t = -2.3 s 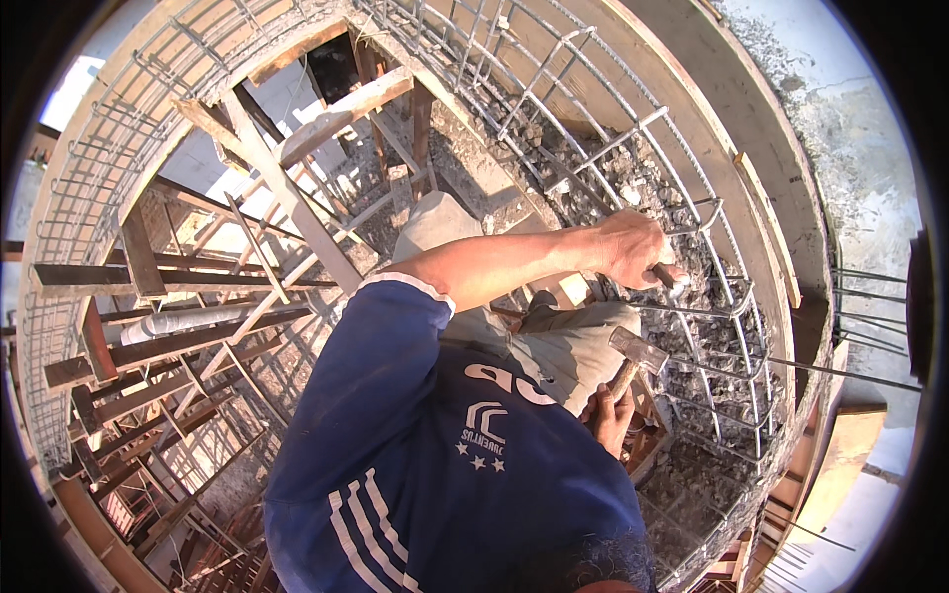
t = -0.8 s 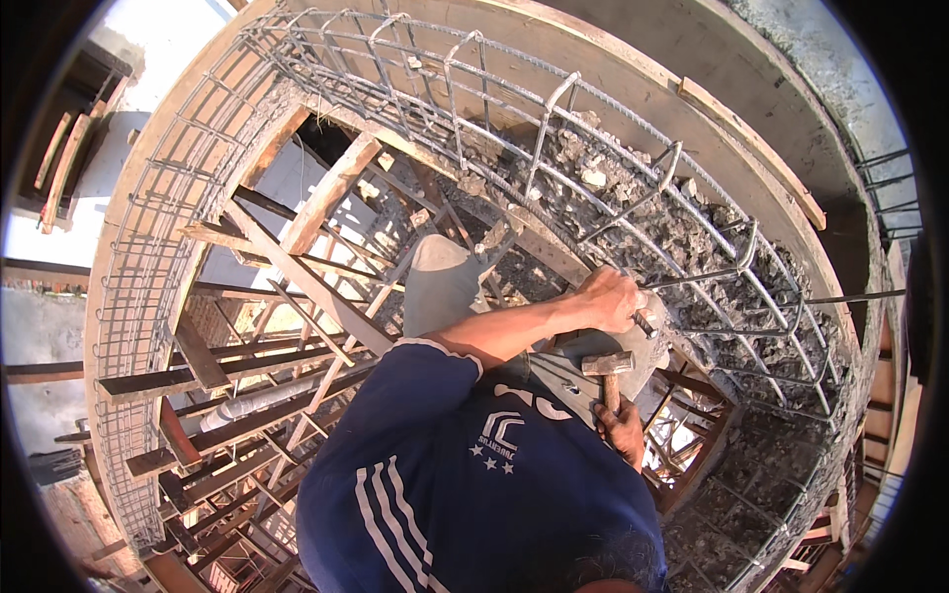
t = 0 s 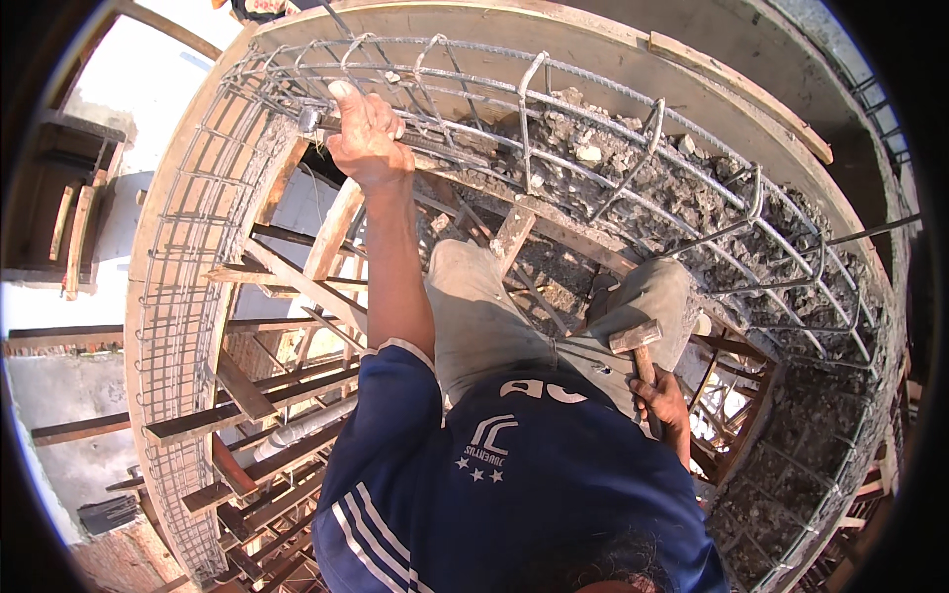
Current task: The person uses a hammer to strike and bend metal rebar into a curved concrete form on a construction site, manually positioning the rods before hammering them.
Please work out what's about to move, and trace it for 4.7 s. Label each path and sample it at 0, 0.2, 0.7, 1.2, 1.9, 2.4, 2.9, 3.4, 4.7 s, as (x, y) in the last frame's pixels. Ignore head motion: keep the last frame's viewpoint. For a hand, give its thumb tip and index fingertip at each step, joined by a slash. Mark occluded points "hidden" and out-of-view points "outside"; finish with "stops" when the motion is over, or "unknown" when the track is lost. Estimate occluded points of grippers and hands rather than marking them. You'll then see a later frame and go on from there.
small sledgehammer with wooden handle: (644, 363) (642, 361) (653, 342) (849, 404) (804, 485) (693, 352) (657, 356) (593, 302) (631, 349)
long steel chisel: (397, 141) (374, 161) (441, 104) (490, 113) (623, 217) (589, 233) (594, 274) (527, 307) (564, 311)
left hand: (333, 88)/(366, 125) (272, 142)/(319, 167) (389, 44)/(418, 88) (458, 77)/(478, 123) (613, 207)/(585, 228) (615, 328)/(609, 314) (646, 351)/(610, 325) (487, 328)/(514, 345) (449, 149)/(445, 149)
right hand: (633, 381)/(635, 381) (633, 380)/(633, 380) (641, 367)/(649, 358) unknown

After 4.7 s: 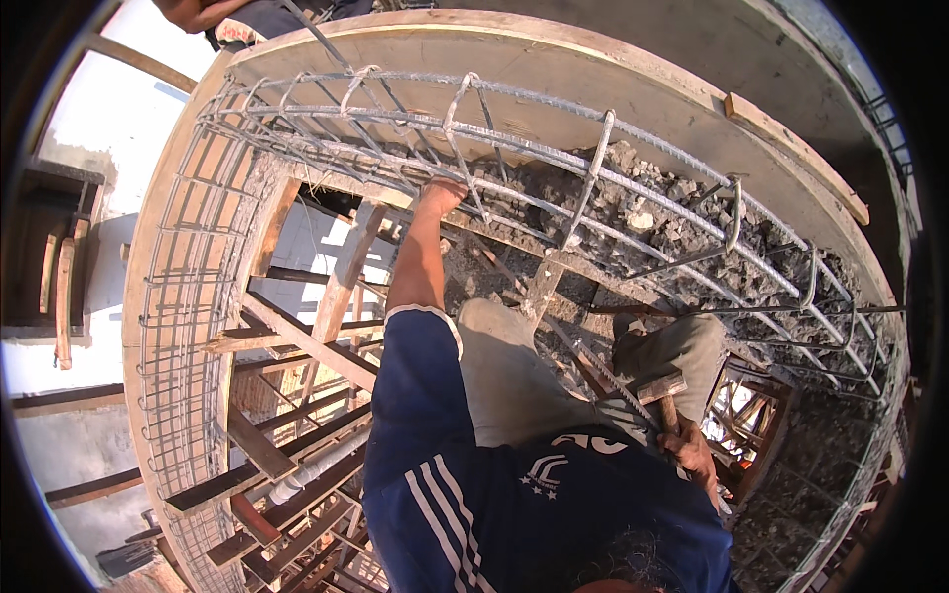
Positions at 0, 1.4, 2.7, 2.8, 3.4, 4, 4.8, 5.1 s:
small concrete chunk: hidden hidden hidden hidden (519, 223) (468, 252) hidden hidden
left hand: (461, 190)/(454, 189) (454, 161)/(458, 170) (531, 217)/(510, 204) (534, 218)/(513, 205) (540, 243)/(526, 226) (477, 247)/(465, 233) (524, 251)/(502, 224) (526, 267)/(523, 247)
right hand: (663, 436)/(665, 439) (661, 435)/(658, 420) (657, 435)/(658, 428) stops

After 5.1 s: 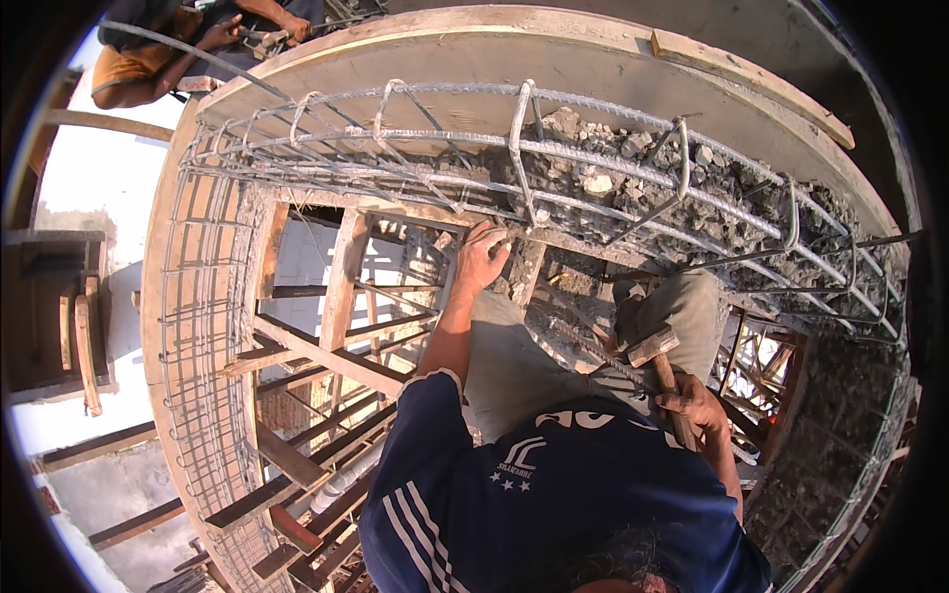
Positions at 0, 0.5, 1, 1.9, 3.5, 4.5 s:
small sledgehammer with wooden handle: (664, 374) (665, 370) (653, 342) (718, 388) hidden (731, 385)
long steel chisel: (593, 345) (593, 345) (541, 366) (544, 293) (431, 252) (564, 286)
left hand: (508, 249)/(503, 230) (540, 277)/(535, 244) (478, 303)/(533, 343) (629, 284)/(597, 278) (474, 160)/(468, 189) (651, 339)/(616, 328)
right hand: (660, 398)/(661, 395) (660, 399)/(661, 395) (641, 379)/(636, 351) (689, 421)/(699, 380) unknown

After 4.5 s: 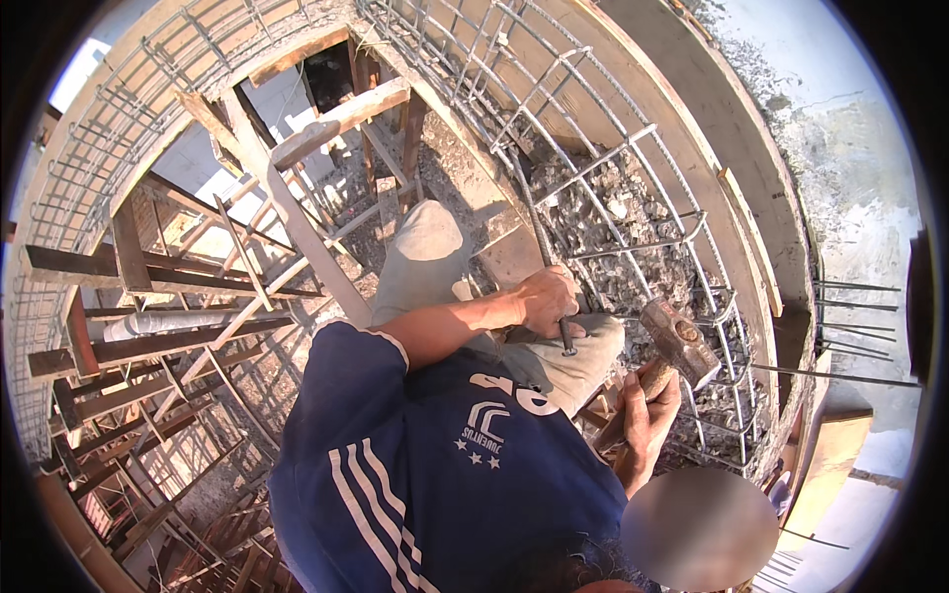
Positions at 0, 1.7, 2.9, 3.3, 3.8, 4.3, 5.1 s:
small sledgehammer with wooden handle: (660, 374) hidden (867, 410) (761, 284) (704, 304) (656, 343) (574, 395)
long steel chisel: (544, 252) (581, 142) (580, 152) (577, 170) (587, 198) (582, 232) (514, 238)
left hand: (581, 333)/(556, 310) (672, 123)/(645, 146) (659, 146)/(630, 167) (647, 171)/(630, 183) (653, 221)/(629, 228) (632, 255)/(613, 255) (513, 328)/(509, 320)

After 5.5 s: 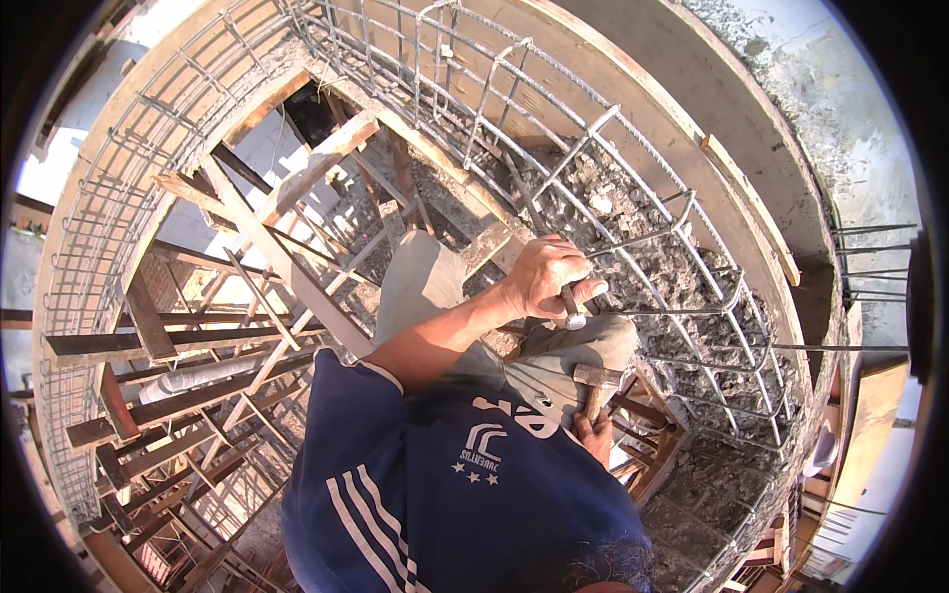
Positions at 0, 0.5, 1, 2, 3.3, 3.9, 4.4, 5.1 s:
long steel chisel: (540, 234) (469, 231) (419, 259) (376, 205) (391, 228) (403, 199) (376, 197) (394, 185)
left hand: (598, 286)/(577, 280) (444, 261)/(461, 252) (418, 263)/(423, 253) (368, 219)/(367, 210) (351, 264)/(352, 257) (405, 202)/(405, 188) (367, 212)/(373, 202) (384, 196)/(393, 179)

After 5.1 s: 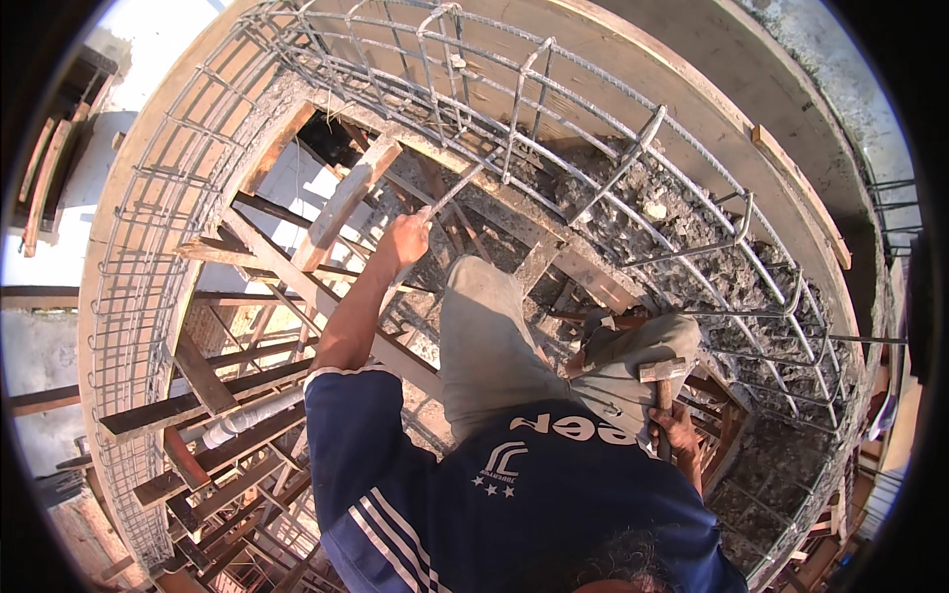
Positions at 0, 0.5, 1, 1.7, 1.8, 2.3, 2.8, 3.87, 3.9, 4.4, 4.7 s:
long steel chisel: (430, 212) (452, 259) (410, 241) (440, 242) (434, 250) (461, 246) (433, 260) (435, 231) (438, 239) (455, 238) (451, 233)
left hand: (423, 226)/(428, 205) (428, 270)/(439, 255) (396, 265)/(396, 251) (418, 266)/(423, 254) (420, 269)/(424, 257) (461, 251)/(458, 241) (429, 281)/(426, 274) (436, 242)/(433, 230) (438, 245)/(436, 232) (457, 238)/(456, 231) (449, 237)/(447, 238)

